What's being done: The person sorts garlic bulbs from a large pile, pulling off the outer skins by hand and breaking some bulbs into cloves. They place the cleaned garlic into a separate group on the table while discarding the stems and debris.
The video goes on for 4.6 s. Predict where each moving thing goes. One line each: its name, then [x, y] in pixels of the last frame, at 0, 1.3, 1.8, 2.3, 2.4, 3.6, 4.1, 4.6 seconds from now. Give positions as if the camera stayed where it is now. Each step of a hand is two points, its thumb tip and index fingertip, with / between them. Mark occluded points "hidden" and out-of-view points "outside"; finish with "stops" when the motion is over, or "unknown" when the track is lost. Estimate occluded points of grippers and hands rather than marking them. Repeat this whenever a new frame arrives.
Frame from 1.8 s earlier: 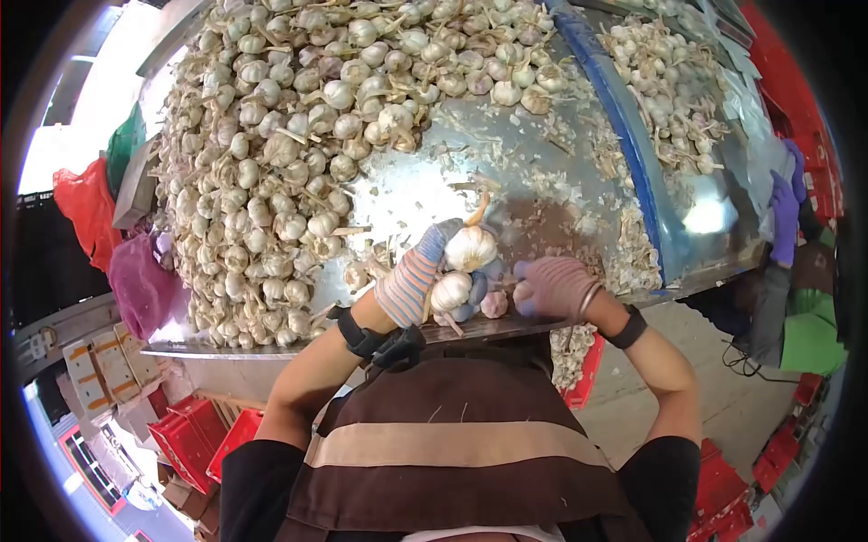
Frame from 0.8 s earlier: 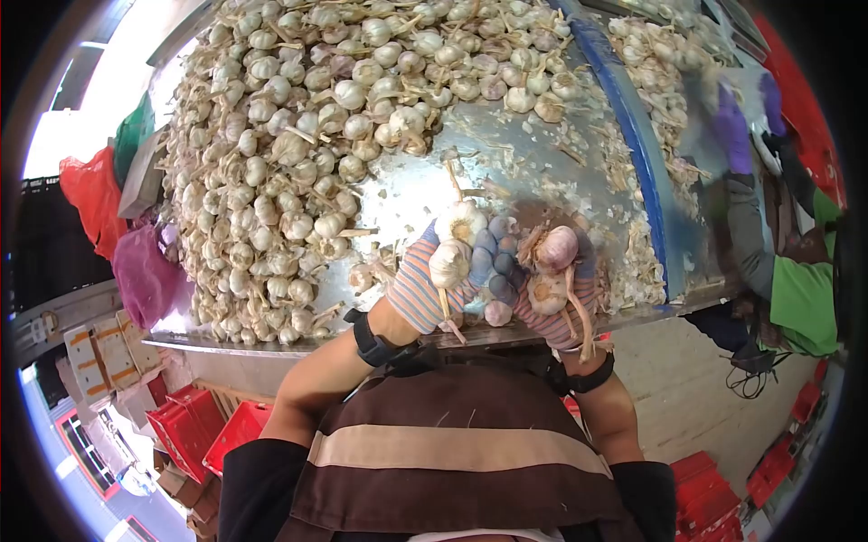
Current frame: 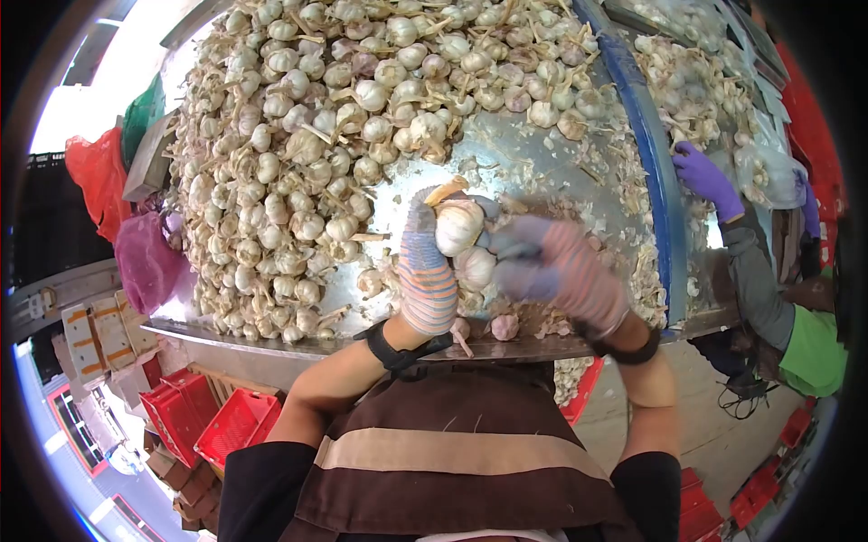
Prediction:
white garlic bulb with long stem: [457, 224] [477, 223] [518, 241] hidden hidden hidden hidden hidden
white garlic bulb with stem: [475, 267] [458, 265] [541, 231] hidden hidden hidden hidden hidden
white garlic bulb with long stem: hidden hidden hidden hidden hidden hidden [424, 276] [476, 294]
left hand: [419, 207]/[472, 207] [468, 213]/[501, 212] [503, 261]/[508, 258] [386, 288]/[396, 257] [389, 287]/[397, 254] [406, 311]/[418, 293] [429, 291]/[434, 262] [481, 270]/[496, 280]
right hand: [498, 263]/[496, 252] [575, 371]/[556, 345] [532, 242]/[520, 218] [709, 111]/[701, 112] [680, 112]/[679, 103] [539, 364]/[529, 340] [464, 317]/[474, 300] [494, 331]/[496, 322]

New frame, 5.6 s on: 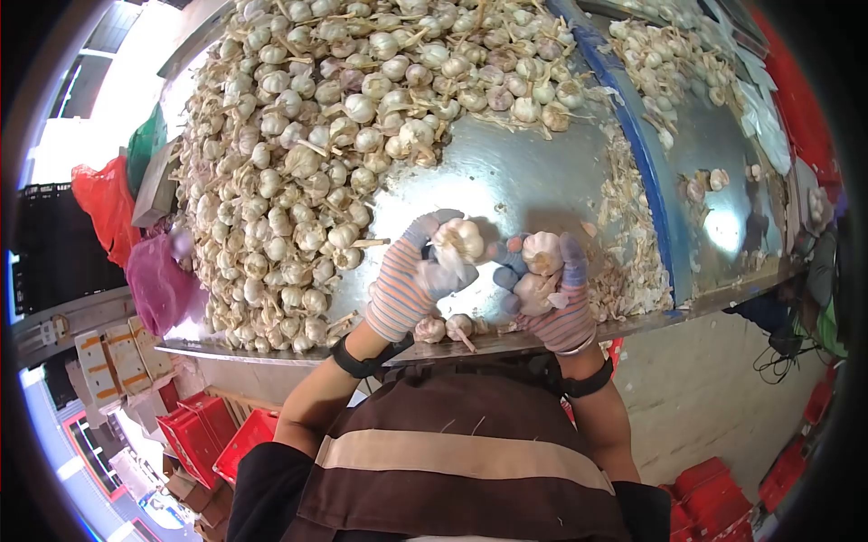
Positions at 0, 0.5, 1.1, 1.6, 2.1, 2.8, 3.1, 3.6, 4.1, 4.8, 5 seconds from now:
white garlic bulb with long stem: [458, 243] [480, 237] [609, 156] hidden hidden hidden hidden hidden hidden hidden hidden
pair of garlic bulbs: [540, 268] [520, 254] [593, 156] hidden hidden hidden hidden hidden hidden hidden hidden
large white garlic bulb: hidden hidden hidden hidden hidden hidden hidden hidden [434, 185] [469, 217] [472, 214]
pinkish garlic bulb: hidden hidden hidden hidden hidden hidden hidden hidden [576, 175] [547, 209] [539, 212]
left hand: [479, 269]/[464, 220] [466, 270]/[465, 224] [395, 237]/[388, 205] [364, 183]/[324, 141] [347, 122]/[325, 100] [447, 265]/[448, 211] [452, 206]/[420, 155] [453, 203]/[462, 184] [438, 167]/[446, 170] [471, 205]/[483, 193] [479, 204]/[487, 193]
right hand: [568, 232]/[518, 240] [546, 213]/[489, 220] [632, 140]/[594, 129] [559, 85]/[545, 82] [413, 92]/[413, 69] [530, 195]/[517, 154] [544, 188]/[543, 149] [494, 175]/[481, 170] [575, 154]/[565, 151] [516, 239]/[542, 182] [519, 242]/[534, 188]

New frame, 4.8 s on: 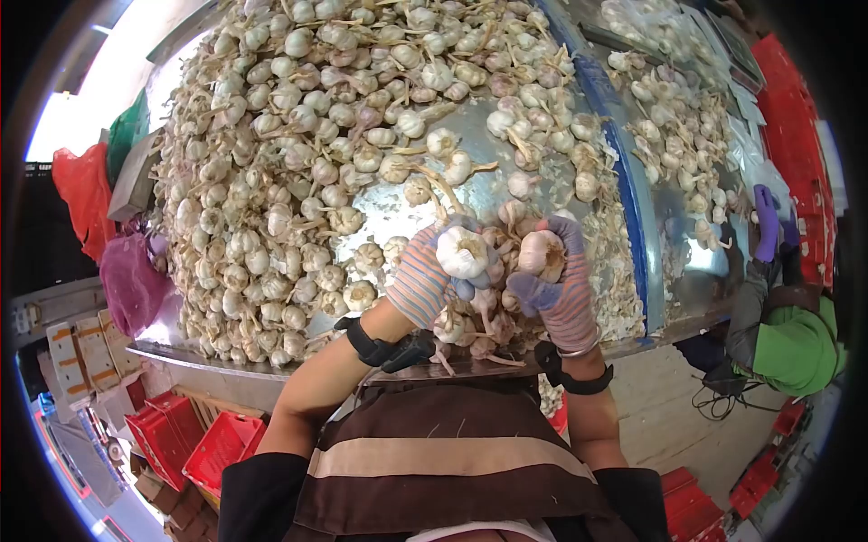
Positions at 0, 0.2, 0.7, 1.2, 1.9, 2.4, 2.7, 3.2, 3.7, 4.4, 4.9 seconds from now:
large white garlic bulb: [462, 252] [465, 249] [531, 251] hidden hidden hidden hidden hidden hidden hidden hidden
pinkish garlic bulb: [541, 253] [534, 257] [544, 226] hidden hidden hidden hidden hidden hidden hidden hidden
white garlic bulb with long stem: hidden hidden hidden hidden [464, 221] [391, 214] [415, 216] [448, 221] [425, 218] [486, 254] [488, 256]
white garlic bulb: hidden hidden hidden hidden hidden hidden hidden hidden [411, 250] [467, 280] [481, 284]
pinkish garlic bulb with stem: hidden hidden hidden hidden hidden hidden hidden hidden [530, 213] [545, 258] [532, 260]
left hand: [465, 241]/[477, 229] [473, 240]/[481, 230] [506, 260]/[494, 222] [461, 231]/[468, 211] [438, 196]/[478, 201] [362, 188]/[397, 192] [459, 248]/[463, 234] [452, 236]/[449, 209] [409, 199]/[439, 197] [483, 234]/[501, 234] [519, 264]/[514, 256]
right hand: [510, 282]/[537, 225] [513, 287]/[530, 231] [548, 235]/[531, 220] [567, 207]/[558, 171] [502, 263]/[484, 243] [561, 282]/[559, 242] [591, 374]/[574, 332] [523, 249]/[515, 230] [519, 191]/[511, 192] [541, 285]/[551, 232] [526, 289]/[538, 250]

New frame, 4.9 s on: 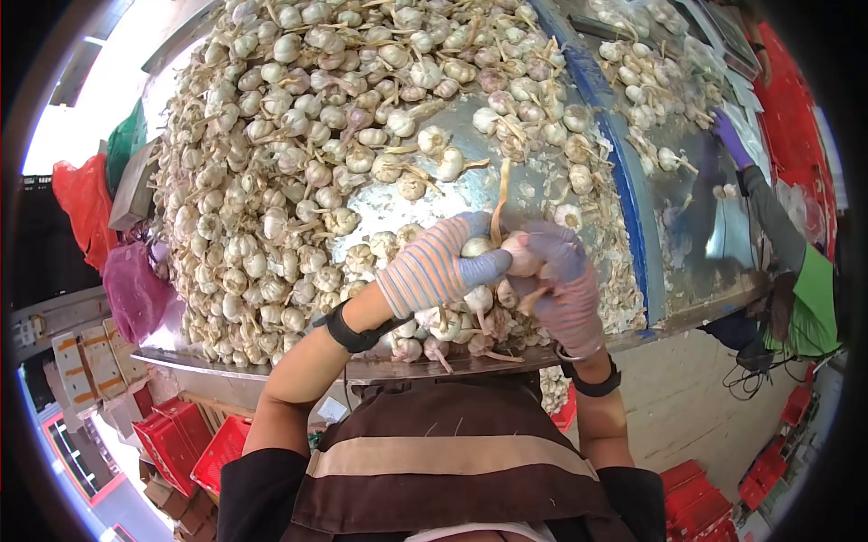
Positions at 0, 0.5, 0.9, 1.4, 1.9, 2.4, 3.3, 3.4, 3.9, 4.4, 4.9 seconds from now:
white garlic bulb with long stem: [477, 251] [494, 245] [628, 180] hidden hidden hidden hidden hidden hidden hidden hidden
white garlic bulb: [472, 279] [486, 283] [641, 210] hidden hidden hidden hidden hidden hidden hidden hidden
pinkish garlic bulb with stem: [522, 253] [571, 314] hidden hidden hidden hidden hidden hidden hidden hidden hidden
pair of pinkish garlic bulbs: hidden hidden hidden hidden [565, 221] [580, 259] hidden hidden hidden hidden hidden
left hand: [508, 257]/[505, 250] [496, 239]/[507, 225] [527, 250]/[527, 231] [547, 274]/[540, 241] [506, 225]/[532, 234] [511, 221]/[511, 211] [552, 340]/[568, 289] [560, 342]/[570, 289] [626, 356]/[634, 334] [344, 293]/[328, 249] [340, 287]/[298, 234]
right hand: [518, 283]/[527, 243] [576, 292]/[545, 254] [660, 180]/[639, 169] [573, 266]/[574, 247] [571, 233]/[563, 208] [612, 231]/[561, 226] [603, 234]/[600, 220] [610, 273]/[608, 259] [635, 326]/[636, 306] [492, 282]/[483, 250] [352, 240]/[339, 220]

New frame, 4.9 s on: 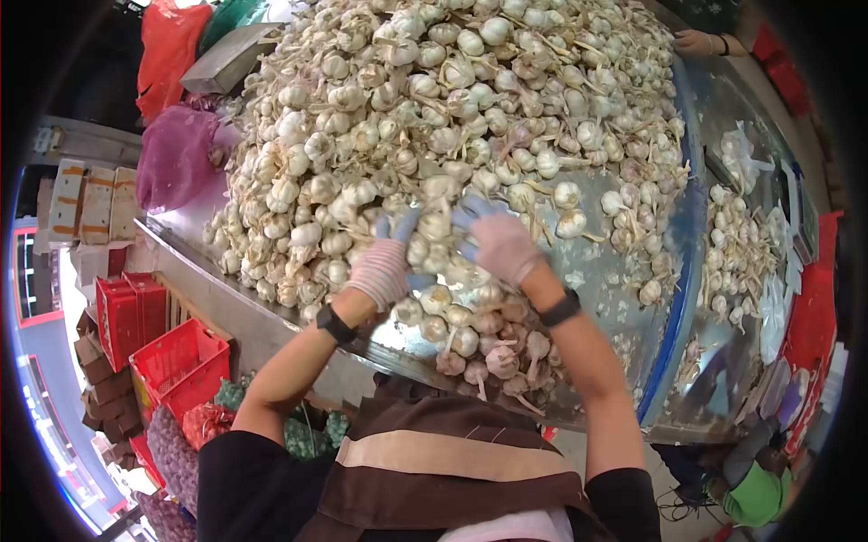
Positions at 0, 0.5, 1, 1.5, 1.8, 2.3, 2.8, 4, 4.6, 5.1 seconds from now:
large white garlic bulb: hidden hidden hidden [521, 208] [528, 201] [507, 208] [607, 263] hidden hidden hidden
small white garlic bulb: hidden hidden hidden [615, 202] [601, 199] [578, 193] [631, 261] hidden hidden hidden
small purple garlic bulb: hidden hidden hidden hidden hidden [584, 230] [622, 295] hidden hidden hidden
rough-skinned garlic bulb: hidden hidden hidden hidden hidden hidden hidden [557, 244] [544, 252] [636, 309]
pinkish garlic bulb with long stem: hidden hidden hidden hidden hidden hidden hidden [632, 247] [625, 272] [626, 289]
left hand: [428, 281]/[412, 209] [533, 274]/[537, 240] [521, 308]/[520, 260] [523, 223]/[521, 203] [542, 222]/[536, 185] [532, 236]/[517, 183] [589, 299]/[597, 230] [558, 216]/[573, 230] [543, 232]/[557, 232] [608, 281]/[602, 253]
right hand: [464, 245]/[458, 219] [580, 216]/[574, 186] [547, 224]/[546, 203] [623, 187]/[613, 190] [554, 158]/[558, 144] [594, 179]/[559, 184] [654, 255]/[624, 241] [619, 246]/[620, 238] [621, 289]/[619, 254] [677, 299]/[642, 279]

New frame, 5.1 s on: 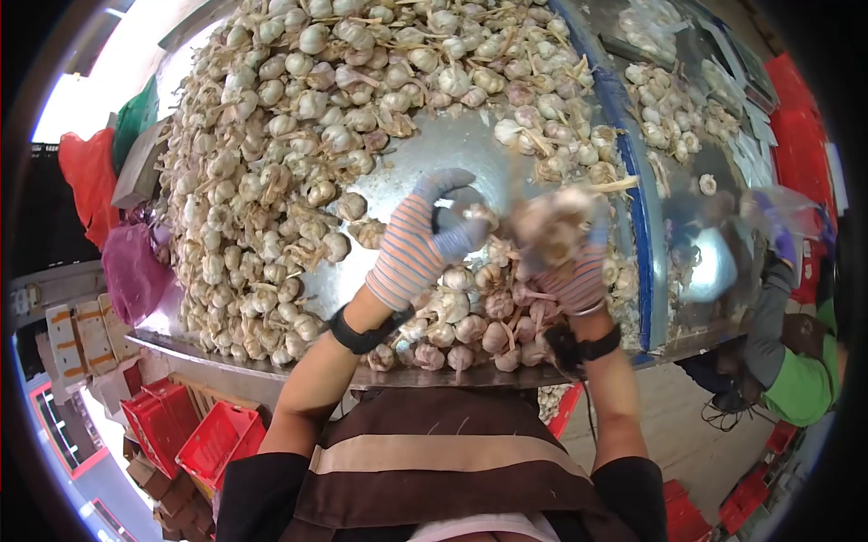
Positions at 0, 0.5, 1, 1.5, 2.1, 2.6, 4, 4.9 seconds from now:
white garlic bulb: hidden hidden [408, 236] [423, 253] [564, 211] hidden hidden hidden
large white garlic bulb: hidden hidden hidden hidden hidden [401, 262] [430, 284] [458, 317]
pinkish garlic bulb: hidden hidden hidden hidden hidden hidden [501, 287] [634, 398]
left hand: [483, 221]/[472, 194] [454, 266]/[441, 239] [407, 236]/[415, 232] [413, 244]/[429, 243] [341, 274]/[342, 267] [408, 270]/[400, 252] [412, 273]/[441, 273] [466, 258]/[470, 290]
right hand: [606, 202]/[549, 197] [620, 171]/[632, 145] [472, 248]/[463, 225] [589, 409]/[570, 366] [540, 222]/[550, 198] [466, 276]/[453, 268] [526, 258]/[495, 260] [603, 419]/[610, 360]

